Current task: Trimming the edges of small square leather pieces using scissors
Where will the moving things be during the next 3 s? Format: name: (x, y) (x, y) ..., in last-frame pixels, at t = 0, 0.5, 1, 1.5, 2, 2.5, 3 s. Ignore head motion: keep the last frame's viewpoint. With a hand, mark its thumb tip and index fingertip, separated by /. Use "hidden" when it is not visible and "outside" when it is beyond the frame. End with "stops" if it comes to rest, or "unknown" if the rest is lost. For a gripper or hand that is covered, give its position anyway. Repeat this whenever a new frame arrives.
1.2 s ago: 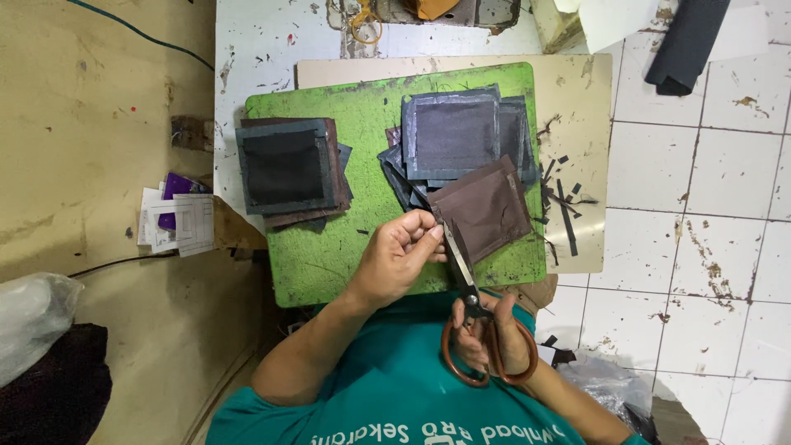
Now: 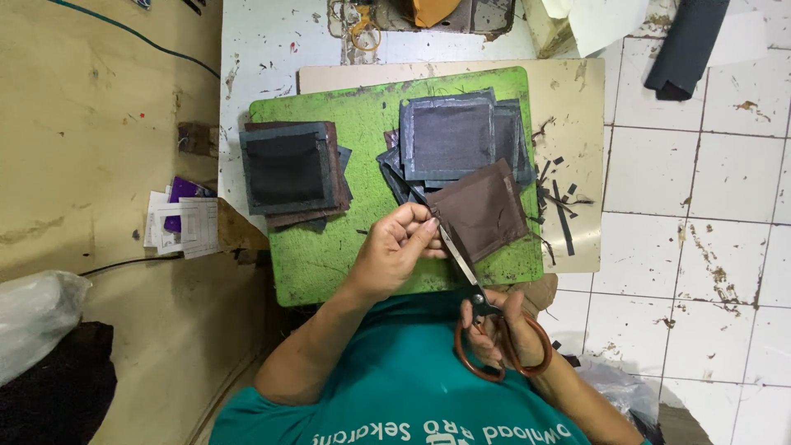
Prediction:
right hand: (515, 296)/(464, 325) (507, 291)/(459, 321) (499, 302)/(459, 318) (500, 302)/(459, 322) (503, 295)/(455, 318) (501, 293)/(453, 318) (494, 293)/(453, 314)

